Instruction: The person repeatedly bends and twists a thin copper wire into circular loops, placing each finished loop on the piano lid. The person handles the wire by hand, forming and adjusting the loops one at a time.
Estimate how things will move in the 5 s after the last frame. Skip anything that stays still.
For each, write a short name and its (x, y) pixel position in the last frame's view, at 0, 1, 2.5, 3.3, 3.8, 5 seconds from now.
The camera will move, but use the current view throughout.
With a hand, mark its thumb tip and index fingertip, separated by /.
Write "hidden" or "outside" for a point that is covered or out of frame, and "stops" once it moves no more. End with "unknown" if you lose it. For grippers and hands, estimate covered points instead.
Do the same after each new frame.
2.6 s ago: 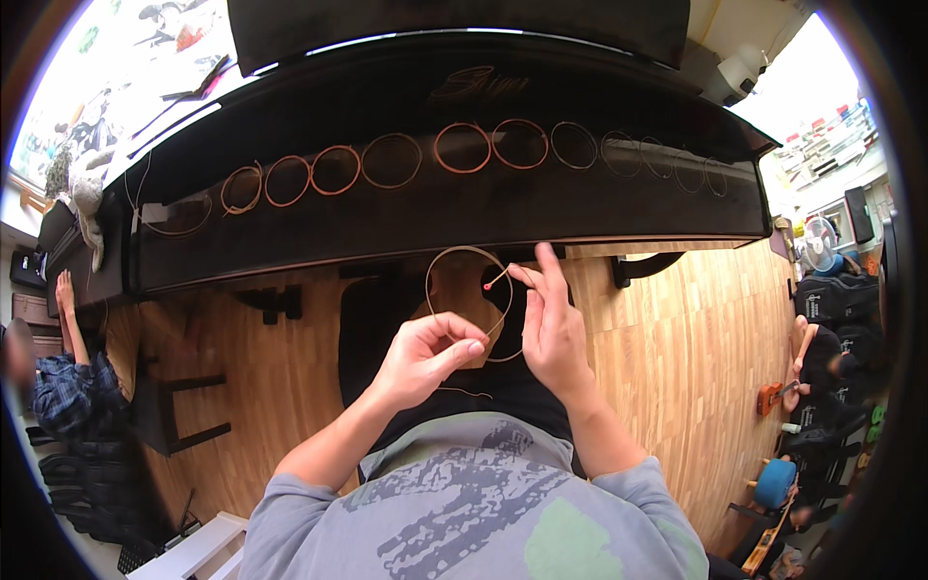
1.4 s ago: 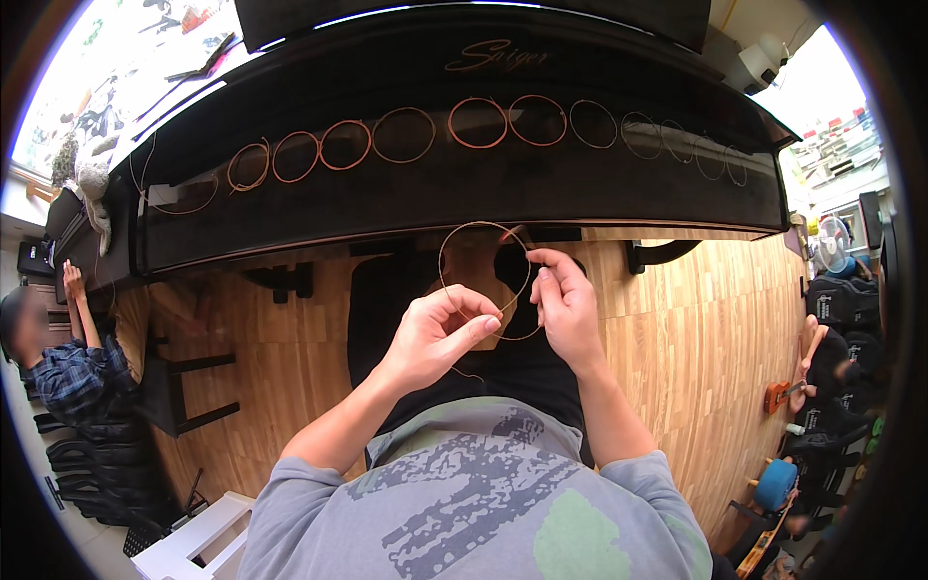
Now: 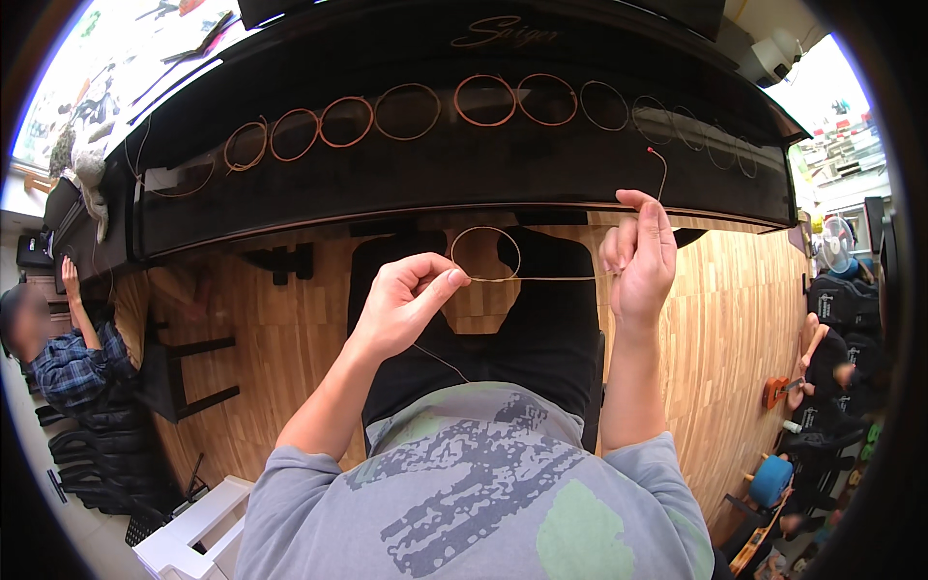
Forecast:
thin copper wire with red end: (490, 264) (487, 340) (483, 286) (450, 252) (436, 240) (483, 277)
left hand: (459, 276)/(461, 284) (441, 305)/(432, 314) (432, 256)/(456, 263) (396, 216)/(415, 244) (382, 211)/(397, 232) (465, 251)/(470, 279)
right hand: (654, 205)/(620, 196) (520, 270)/(503, 258) (524, 256)/(499, 266) (503, 303)/(508, 289) (452, 353)/(443, 342) (496, 233)/(475, 253)

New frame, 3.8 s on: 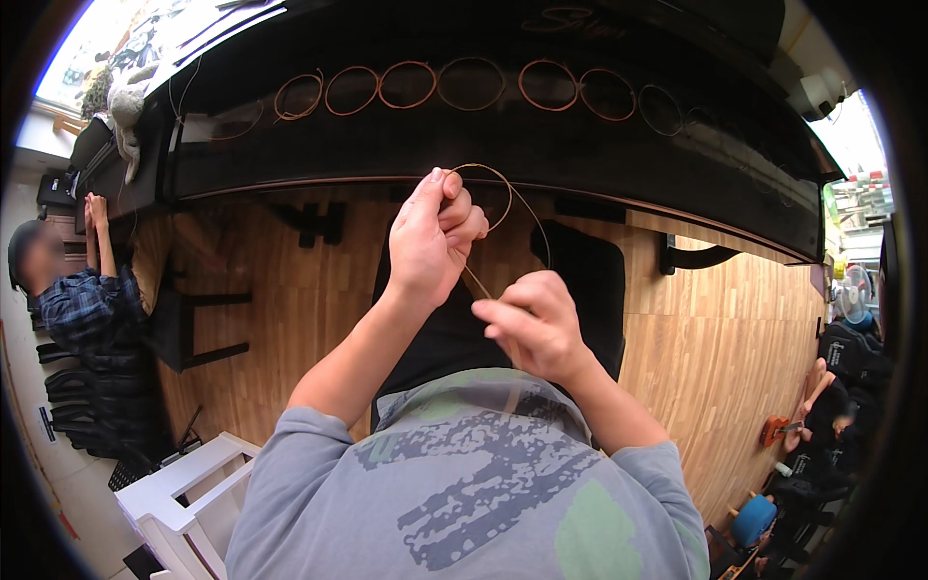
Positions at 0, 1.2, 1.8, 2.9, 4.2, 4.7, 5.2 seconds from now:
thin copper wire with red end: (489, 207) (527, 253) (524, 247) (529, 268) (530, 254) stops
left hand: (436, 172)/(450, 194) (513, 225)/(514, 252) (512, 231)/(530, 248) (489, 216)/(487, 234) (501, 209)/(518, 234) (517, 237)/(528, 240) (518, 242)/(523, 237)
right hand: (487, 324)/(481, 311) (546, 212)/(522, 228) (550, 218)/(544, 210) (549, 216)/(540, 209) (575, 208)/(571, 237) (575, 204)/(572, 234) (582, 199)/(572, 233)

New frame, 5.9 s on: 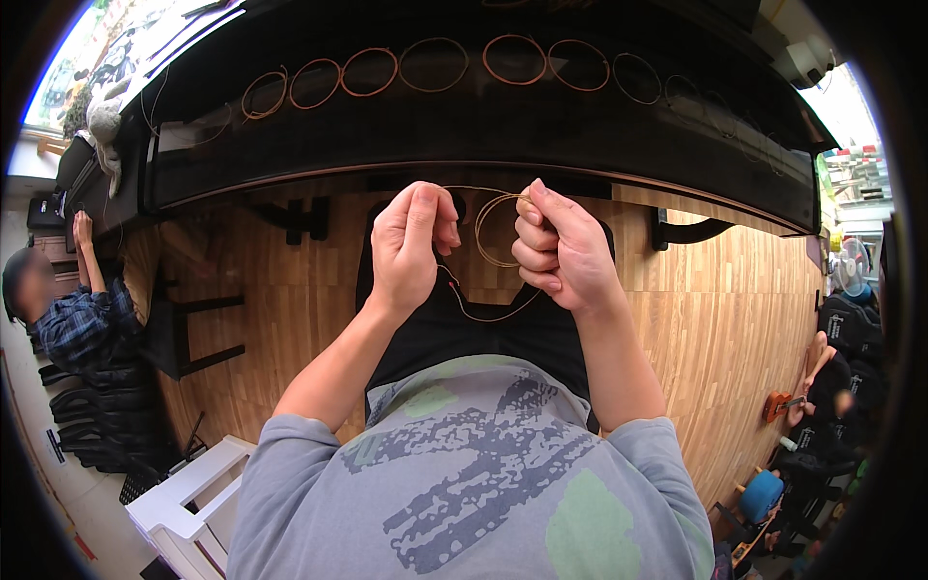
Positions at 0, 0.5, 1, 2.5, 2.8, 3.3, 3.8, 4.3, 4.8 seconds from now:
thin copper wire with red end: (496, 235) (496, 237) (497, 240) (491, 218) (486, 217) (477, 218) (460, 209) (475, 199) (480, 190)
left hand: (424, 188)/(449, 218) (477, 235)/(446, 132) (489, 202)/(477, 232) (456, 174)/(451, 212) (447, 170)/(447, 209) (446, 173)/(443, 211) (419, 157)/(415, 200) (435, 164)/(433, 204) (433, 159)/(438, 200)
right hand: (543, 178)/(543, 218) (530, 189)/(539, 224) (532, 187)/(524, 222) (513, 198)/(501, 217) (526, 187)/(522, 226) (503, 205)/(488, 212) (524, 264)/(524, 269) (597, 173)/(564, 189) (505, 208)/(502, 216)

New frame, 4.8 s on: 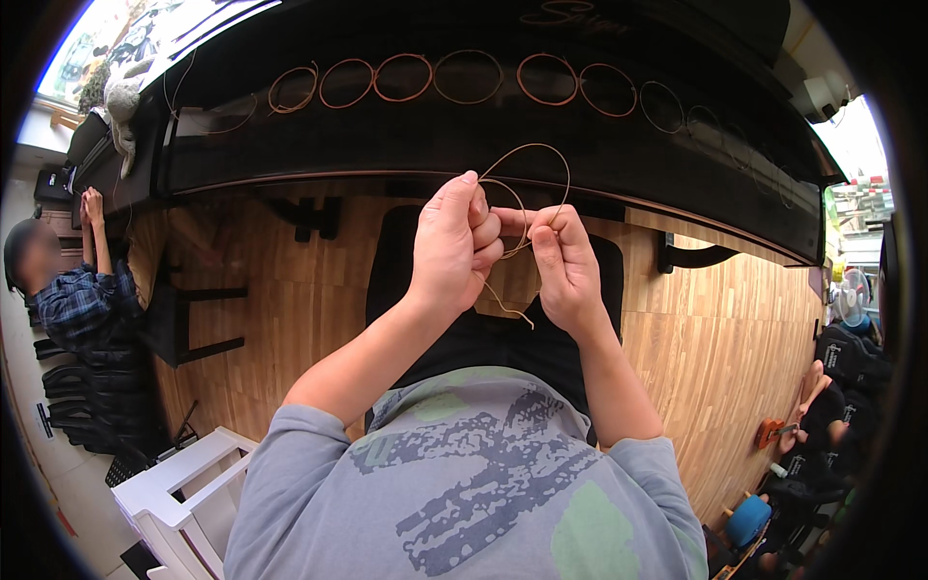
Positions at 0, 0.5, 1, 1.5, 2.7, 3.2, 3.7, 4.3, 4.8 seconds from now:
thin copper wire with red end: (510, 206) (506, 202) (490, 190) (447, 184) (490, 207) (417, 174) (473, 162) (496, 177) (510, 178)
left hand: (466, 172)/(469, 212) (454, 170)/(460, 212) (429, 163)/(441, 204) (385, 158)/(395, 199) (434, 168)/(442, 204) (367, 144)/(379, 175) (426, 161)/(450, 186) (460, 185)/(478, 211) (468, 185)/(493, 193)
right hand: (534, 226)/(529, 233) (526, 228)/(524, 234) (480, 260)/(489, 251) (517, 251)/(523, 253) (495, 237)/(506, 214) (585, 254)/(568, 267) (593, 206)/(577, 213) (548, 184)/(549, 178) (507, 219)/(511, 197)

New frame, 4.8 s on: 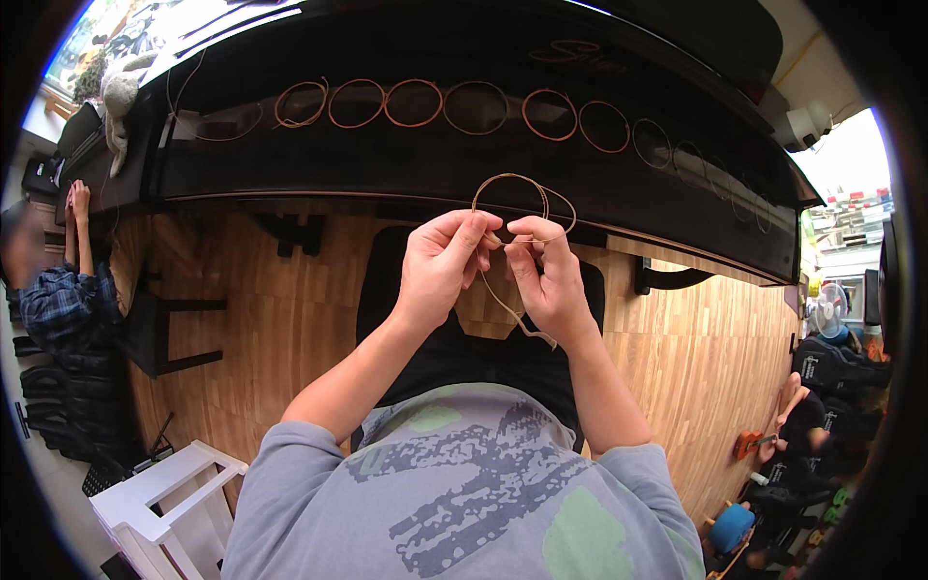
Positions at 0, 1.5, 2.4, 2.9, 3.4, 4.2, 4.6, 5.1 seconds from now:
thin copper wire with red end: (515, 210) (511, 221) (506, 231) (520, 212) (535, 218) (519, 216) stops
left hand: (477, 216)/(498, 223) (470, 238)/(479, 222) (474, 249)/(485, 242) (493, 271)/(499, 255) (457, 212)/(460, 207) (437, 204)/(442, 198) (449, 197)/(465, 190) (463, 203)/(492, 195)
right hand: (510, 249)/(514, 228) (539, 228)/(525, 245) (531, 254)/(527, 264) (534, 244)/(531, 244) (548, 234)/(539, 246) (528, 229)/(516, 244) (530, 226)/(519, 239) (520, 232)/(512, 244)

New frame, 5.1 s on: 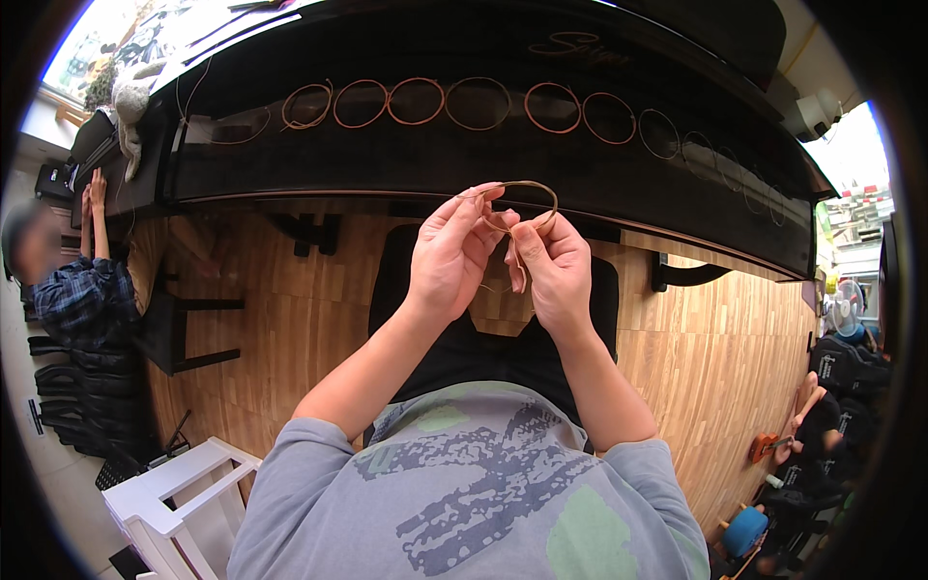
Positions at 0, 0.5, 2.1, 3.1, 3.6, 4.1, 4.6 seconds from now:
thin copper wire with red end: (519, 209) (518, 201) (506, 212) (522, 212) (496, 230) (505, 230) (513, 234)
left hand: (465, 196)/(495, 187) (488, 218)/(528, 210) (506, 235)/(495, 227) (464, 230)/(478, 212) (473, 224)/(470, 196) (472, 216)/(479, 234) (476, 217)/(492, 220)
right hand: (522, 224)/(516, 237) (527, 222)/(528, 240) (535, 229)/(523, 237) (538, 236)/(530, 238) (512, 256)/(513, 253) (538, 239)/(521, 242) (523, 245)/(511, 232)

